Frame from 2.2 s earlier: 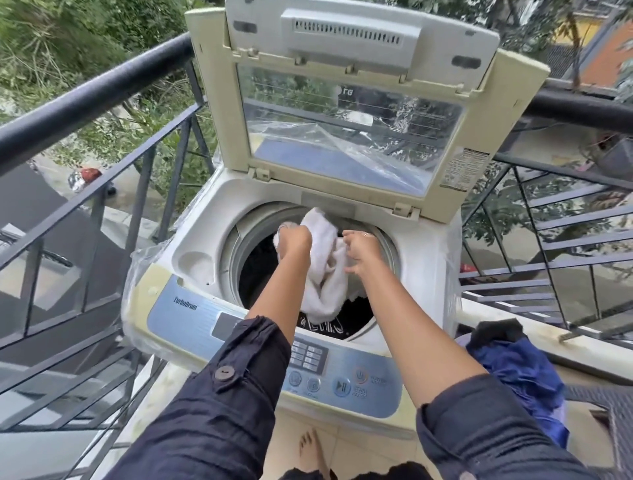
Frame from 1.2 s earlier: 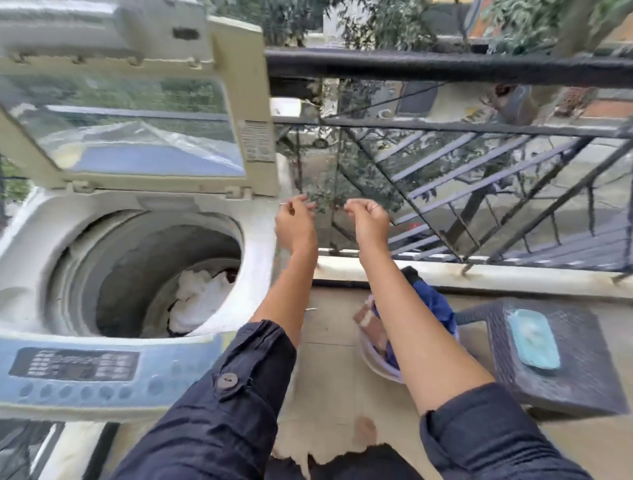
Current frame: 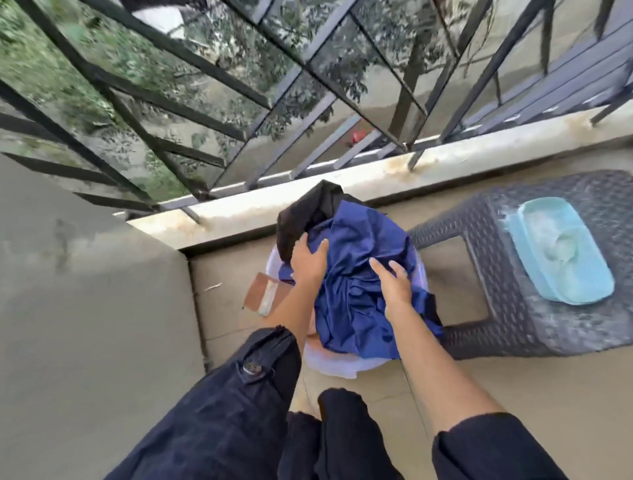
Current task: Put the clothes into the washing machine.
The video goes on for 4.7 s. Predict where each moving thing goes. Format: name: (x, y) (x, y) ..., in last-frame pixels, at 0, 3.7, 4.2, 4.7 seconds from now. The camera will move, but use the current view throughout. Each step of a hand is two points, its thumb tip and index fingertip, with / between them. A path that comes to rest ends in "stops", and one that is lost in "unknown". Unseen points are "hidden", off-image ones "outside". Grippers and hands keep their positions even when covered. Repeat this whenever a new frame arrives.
blue garment: (358, 277) hidden outside outside

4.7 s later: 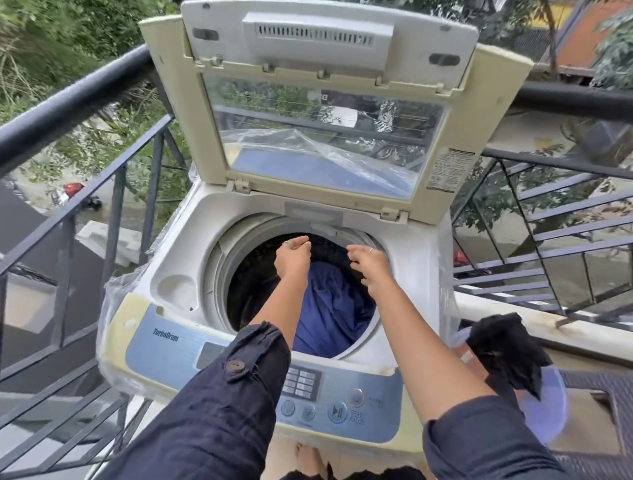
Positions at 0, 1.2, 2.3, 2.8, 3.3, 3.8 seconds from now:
black garment: (508, 351) (508, 351) (503, 357) (506, 351) (553, 342) outside
left hand: (307, 245)/(309, 239) (559, 307)/(549, 299) (497, 359)/(480, 346) (498, 351)/(474, 347) (542, 344)/(524, 342) (615, 317)/(590, 317)
right hand: (350, 256)/(344, 248) outside/(628, 322) (520, 358)/(505, 369) (519, 351)/(510, 354) (557, 349)/(549, 351) outside

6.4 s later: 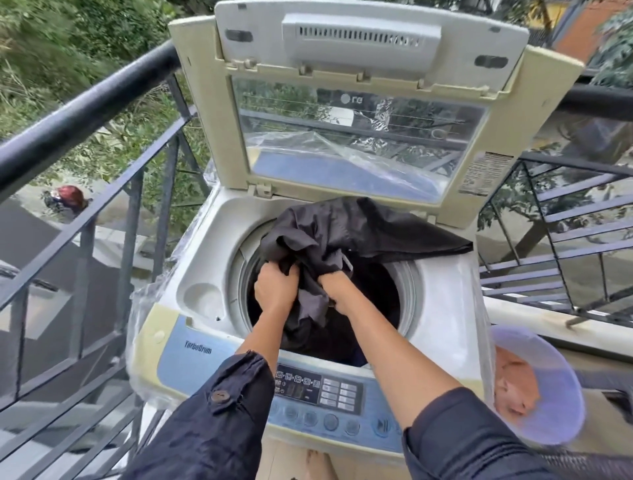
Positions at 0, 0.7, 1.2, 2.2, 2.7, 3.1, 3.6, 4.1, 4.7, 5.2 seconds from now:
black garment: (326, 252) (310, 290) stops
peach cloth: (514, 384) (514, 384) (514, 384) (514, 384) (520, 384) (495, 385) (489, 386) (533, 376) outside outside
left hand: (292, 264)/(280, 270) (303, 273)/(295, 259) (358, 234)/(365, 237) (580, 317)/(566, 312) (517, 347)/(502, 348) (494, 364)/(479, 361) (492, 366)/(478, 375) (535, 360)/(525, 360) outside/(627, 337) outside
right hand: (322, 279)/(321, 279) (326, 282)/(323, 283) (385, 245)/(377, 247) (632, 329)/(625, 329) (551, 368)/(543, 373) (509, 374)/(504, 385) (496, 373)/(499, 387) (545, 370)/(549, 377) outside outside

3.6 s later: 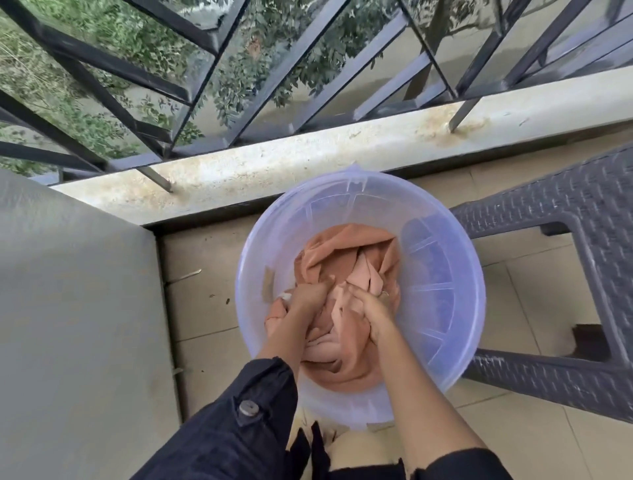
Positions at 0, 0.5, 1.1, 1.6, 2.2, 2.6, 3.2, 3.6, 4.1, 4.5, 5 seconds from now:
peach cloth: (342, 302) (368, 289) hidden hidden hidden hidden hidden hidden hidden hidden hidden
left hand: (330, 271)/(319, 292) (350, 257)/(340, 262) unknown
right hand: (340, 281)/(362, 290) (387, 267)/(409, 269) unknown

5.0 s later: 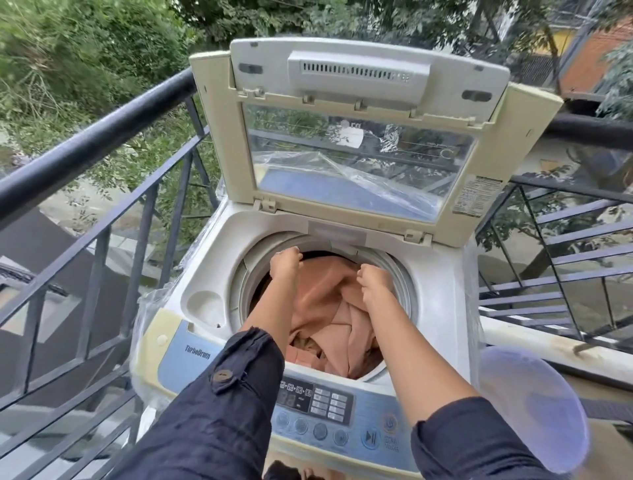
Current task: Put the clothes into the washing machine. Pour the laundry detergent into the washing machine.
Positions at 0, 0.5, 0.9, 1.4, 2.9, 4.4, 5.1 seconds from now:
left hand: (299, 250)/(303, 249) (304, 237)/(309, 241) (315, 229)/(321, 234) (318, 220)/(323, 237) (337, 245)/(342, 250) outside outside
right hand: (361, 274)/(354, 271) (353, 255)/(351, 254) (352, 246)/(345, 240) (358, 231)/(350, 245) (371, 258)/(372, 258) outside outside

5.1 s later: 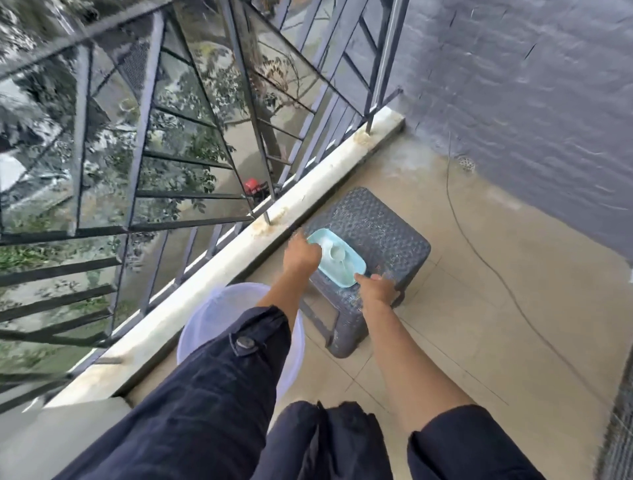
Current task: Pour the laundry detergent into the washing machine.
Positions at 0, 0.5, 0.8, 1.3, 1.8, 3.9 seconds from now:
light blue detergent tub: (336, 257) (337, 257) (338, 251) (289, 230) (135, 302) outside
small white scoop: (338, 255) (338, 255) (340, 247) (287, 223) (131, 291) hidden
left hand: (312, 246)/(301, 235) (317, 247)/(306, 245) (308, 230)/(302, 246) (219, 207)/(226, 228) outside/(49, 319) unknown
right hand: (355, 273)/(367, 279) (353, 279)/(358, 276) (366, 272)/(368, 263) (344, 230)/(347, 222) (209, 270)/(213, 253) unknown

